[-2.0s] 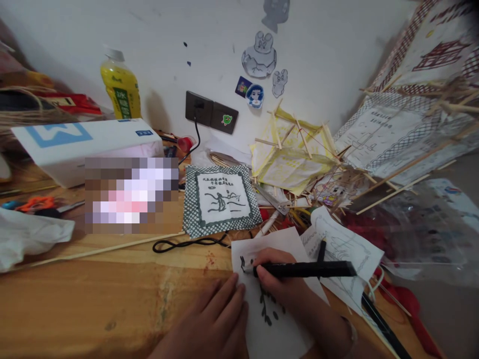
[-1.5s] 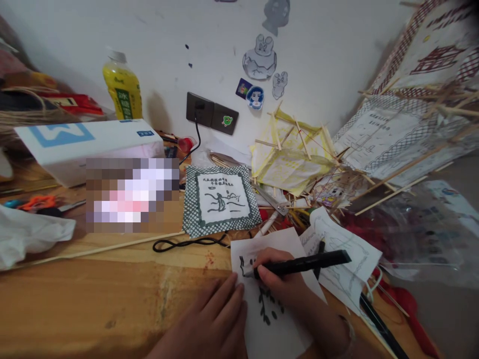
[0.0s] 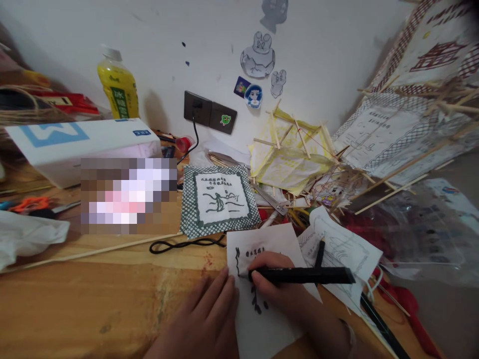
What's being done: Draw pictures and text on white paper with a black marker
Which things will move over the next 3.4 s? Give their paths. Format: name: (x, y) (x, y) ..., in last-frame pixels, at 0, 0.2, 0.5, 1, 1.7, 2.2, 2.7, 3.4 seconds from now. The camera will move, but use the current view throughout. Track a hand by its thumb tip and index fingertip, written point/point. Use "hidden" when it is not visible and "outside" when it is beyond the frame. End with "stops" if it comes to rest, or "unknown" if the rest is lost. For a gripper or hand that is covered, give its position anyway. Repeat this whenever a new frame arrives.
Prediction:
white paper with leaf drawing and text: (272, 289) (272, 289) (272, 290) (272, 288) (272, 289) (272, 278) stops
left hand: (222, 329)/(239, 294) (222, 333)/(240, 295) (224, 340)/(240, 295) (219, 335)/(241, 294) (220, 335)/(242, 293) (228, 330)/(239, 295) (220, 329)/(239, 293) (221, 330)/(238, 300)
right hand: (252, 273)/(247, 277) (252, 274)/(249, 279) (254, 279)/(252, 287) (256, 275)/(252, 280) (255, 280)/(254, 290) (259, 274)/(254, 279) (253, 274)/(248, 279) (255, 278)/(252, 288)

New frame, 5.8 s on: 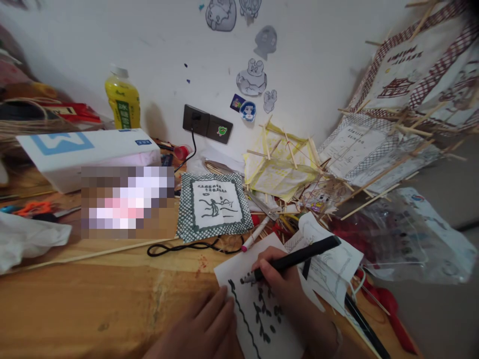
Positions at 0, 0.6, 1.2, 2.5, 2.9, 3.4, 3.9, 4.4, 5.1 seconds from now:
black marker pen: (292, 259) (280, 264) (278, 264) (282, 260) (284, 266) (282, 270) (278, 266) (282, 267) (281, 270)
white paper with leaf drawing and text: hidden (267, 302) (266, 302) (265, 298) (262, 293) (263, 295) (262, 295) (261, 289) (261, 290)
right hand: (257, 262)/(261, 274) (244, 269)/(249, 281) (246, 272)/(251, 283) (249, 265)/(252, 274) (247, 270)/(250, 282) (244, 272)/(247, 286) stops

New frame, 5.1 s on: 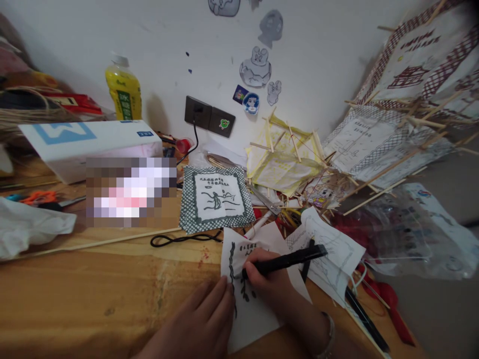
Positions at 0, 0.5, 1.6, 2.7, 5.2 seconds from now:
white paper with leaf drawing and text: (262, 281) (262, 279) (262, 278) (261, 277) (265, 311)
left hand: (235, 333)/(231, 311) (233, 331)/(235, 302) (234, 332)/(235, 300) (235, 334)/(233, 299) (209, 262)/(211, 265)
right hand: (245, 265)/(249, 278) (252, 263)/(252, 274) (247, 268)/(250, 280) (246, 275)/(250, 288) unknown

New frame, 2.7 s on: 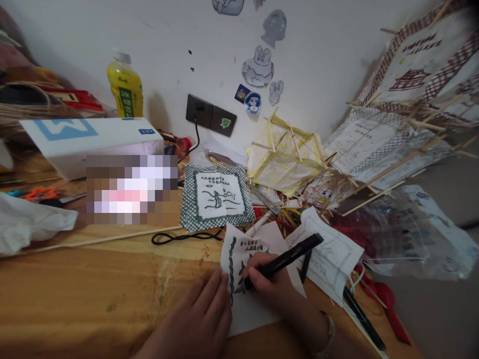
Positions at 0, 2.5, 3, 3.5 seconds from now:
white paper with leaf drawing and text: (261, 275) (252, 296) stops
left hand: (235, 332)/(233, 297) (209, 260)/(212, 263) (208, 261)/(210, 264) (210, 266)/(209, 271)

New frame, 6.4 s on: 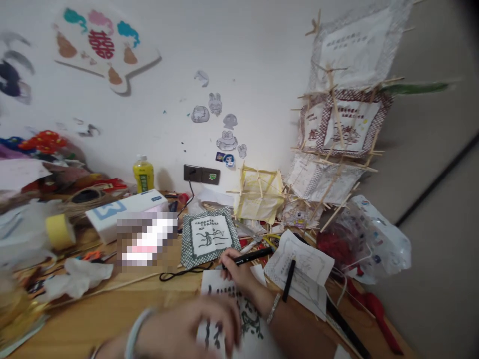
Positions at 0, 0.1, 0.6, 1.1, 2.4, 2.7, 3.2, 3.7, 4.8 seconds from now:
black marker pen: (247, 258) (247, 259) (242, 267) (243, 272) (243, 268) (244, 269) stops
left hand: (230, 321)/(220, 320) (222, 280)/(210, 290) (206, 281)/(202, 281) stops
right hand: (220, 257)/(221, 265) (219, 259)/(223, 264) (217, 273)/(223, 278) (216, 278)/(220, 282) (217, 275)/(222, 281) (218, 274)/(224, 279) (219, 273)/(224, 279) (218, 276)/(223, 282) (221, 272)/(225, 277)

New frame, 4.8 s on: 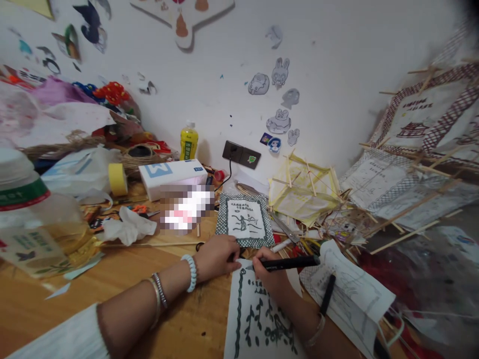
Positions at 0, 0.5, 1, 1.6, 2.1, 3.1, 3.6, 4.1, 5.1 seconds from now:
black marker pen: (284, 264) (285, 260) (285, 262) (287, 261) (294, 264) (306, 258) (294, 258) (285, 266) (282, 272)
white paper with leaf drawing and text: (269, 317) (269, 317) (269, 317) (269, 317) (269, 317) (248, 287) (237, 286) (241, 297) (230, 320)
left hand: (238, 264)/(233, 262) (239, 265)/(233, 261) (237, 265)/(233, 261) (237, 265)/(233, 261) (237, 263)/(233, 260) (240, 270)/(238, 267) (224, 259)/(234, 260) unknown
right hand: (254, 259)/(257, 266) (255, 259)/(258, 266) (255, 259)/(258, 265) (257, 260)/(259, 265) (262, 255)/(264, 264) (276, 235)/(274, 231) (267, 254)/(263, 240) (259, 247)/(255, 238) (254, 263)/(254, 273)

